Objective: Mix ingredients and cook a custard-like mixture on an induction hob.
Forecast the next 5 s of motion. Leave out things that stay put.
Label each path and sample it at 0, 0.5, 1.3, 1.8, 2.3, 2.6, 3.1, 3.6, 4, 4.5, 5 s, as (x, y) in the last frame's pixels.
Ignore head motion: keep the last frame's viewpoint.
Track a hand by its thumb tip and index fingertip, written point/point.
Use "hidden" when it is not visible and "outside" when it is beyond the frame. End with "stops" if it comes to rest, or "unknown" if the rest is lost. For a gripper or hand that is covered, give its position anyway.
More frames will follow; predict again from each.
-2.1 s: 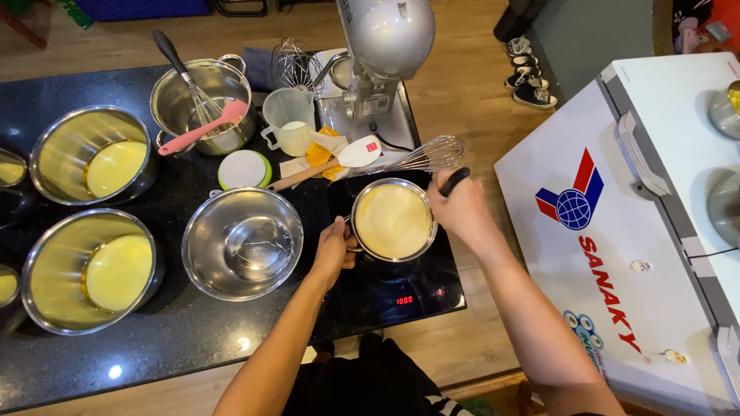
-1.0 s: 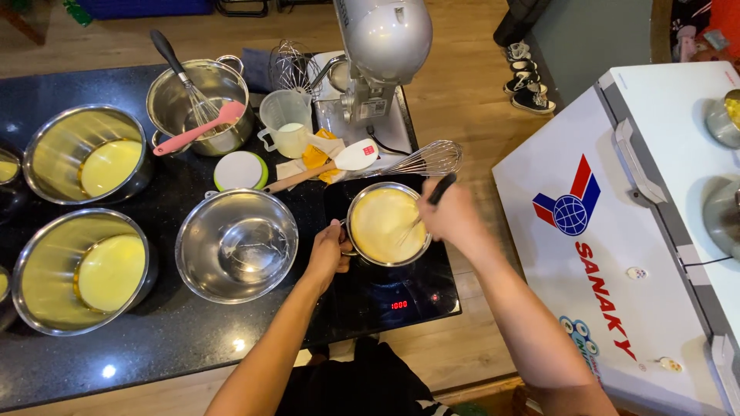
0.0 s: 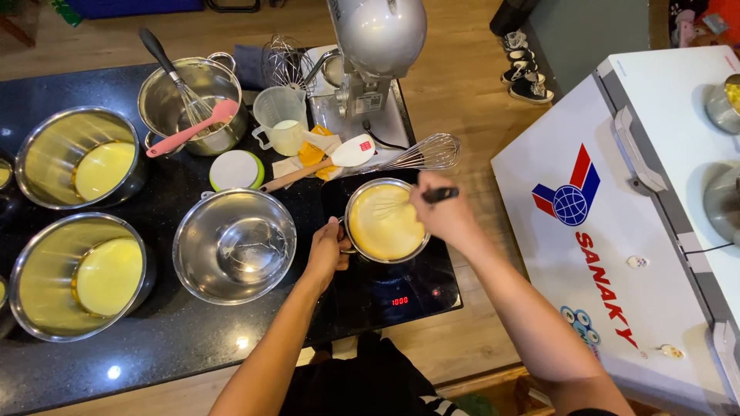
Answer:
black-handled wire whisk: (416, 200) (413, 212) (410, 204) (413, 213) (428, 207) (421, 204) (416, 211) (419, 215) (426, 206) (423, 214) (422, 219)
right hand: (410, 193)/(423, 201) (409, 195)/(424, 202) (408, 195)/(421, 204) (411, 197)/(426, 205) (414, 195)/(428, 208) (417, 196)/(429, 207) (415, 198)/(429, 209) (416, 198)/(431, 208) (421, 200)/(435, 210) (424, 204)/(437, 214) (423, 203)/(440, 214)

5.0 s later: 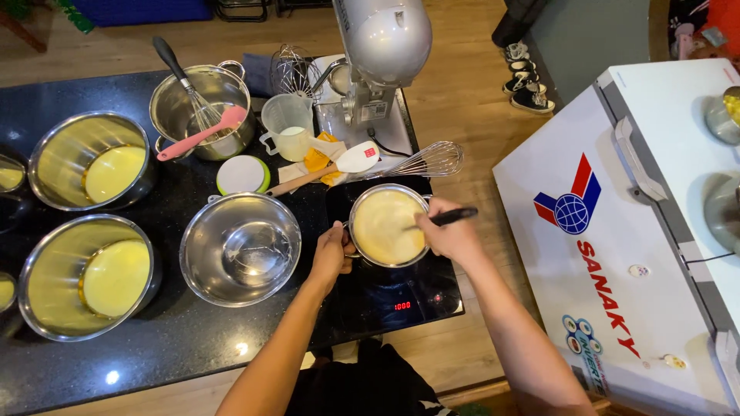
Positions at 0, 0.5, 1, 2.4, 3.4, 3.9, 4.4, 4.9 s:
black-handled wire whisk: (424, 223) (421, 224) (426, 219) (417, 219) (429, 215) (435, 210) (433, 212) (432, 206)
left hand: (337, 221)/(344, 242) (335, 222)/(342, 242) (336, 222)/(343, 242) (332, 230)/(343, 243) (337, 233)/(347, 244) (340, 239)/(350, 247) (364, 273)/(371, 283) (398, 284)/(401, 314)

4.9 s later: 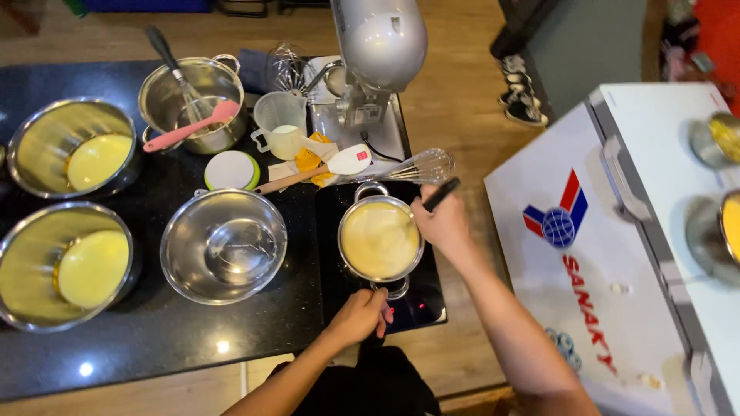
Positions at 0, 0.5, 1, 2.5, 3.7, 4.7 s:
black-handled wire whisk: (422, 213) (432, 203) (434, 207) (427, 213) (416, 224) (415, 234)
left hand: (384, 288)/(386, 319) (451, 286)/(442, 303) (338, 220)/(334, 232) (329, 220)/(334, 235) (325, 225)/(327, 236) (334, 224)/(334, 232)
right hand: (407, 205)/(424, 215) (413, 202)/(430, 208) (417, 205)/(433, 212) (412, 209)/(427, 218) (408, 212)/(423, 221) (415, 218)/(429, 226)

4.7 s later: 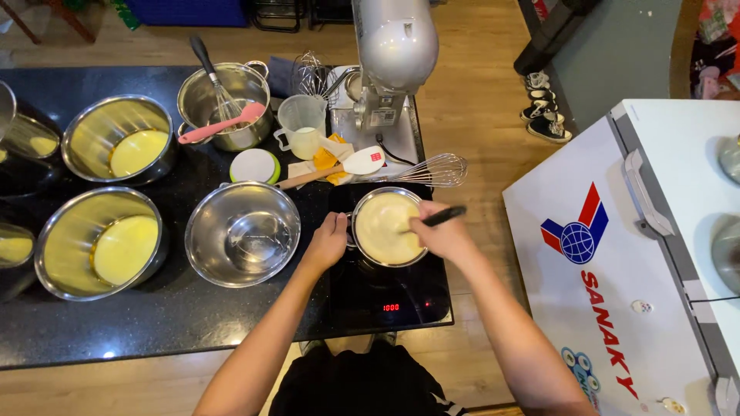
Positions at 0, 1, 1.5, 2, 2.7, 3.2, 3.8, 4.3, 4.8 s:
black-handled wire whisk: (419, 225) (423, 222) (430, 216) (436, 212) (432, 210) (436, 206) (416, 216) stops

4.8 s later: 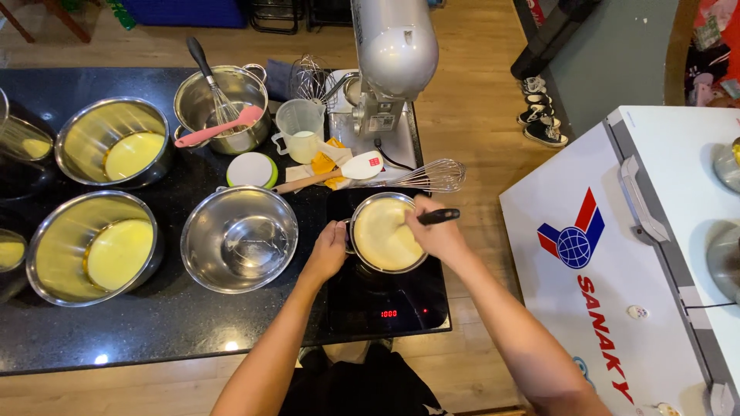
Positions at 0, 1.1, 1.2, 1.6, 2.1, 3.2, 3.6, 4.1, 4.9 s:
black-handled wire whisk: (414, 221) (428, 220) (419, 217) (431, 221) (431, 220) (415, 225) (433, 212) (433, 214) (421, 216)

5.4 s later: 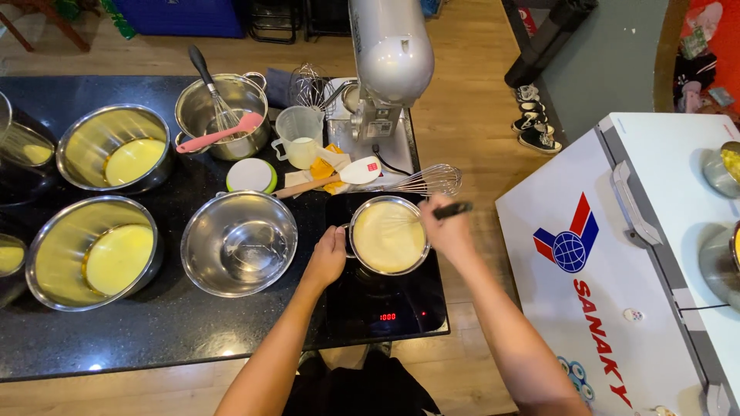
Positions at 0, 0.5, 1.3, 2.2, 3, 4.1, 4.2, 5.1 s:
black-handled wire whisk: (427, 216) (426, 215) (413, 219) (415, 229) (416, 220) (423, 220) (442, 207) (421, 218)
right hand: (419, 210)/(431, 220) (417, 209)/(429, 219) (416, 209)/(425, 217) (403, 217)/(421, 227) (433, 192)/(436, 222) (434, 182)/(437, 212) (435, 179)/(438, 210) (429, 179)/(432, 208)

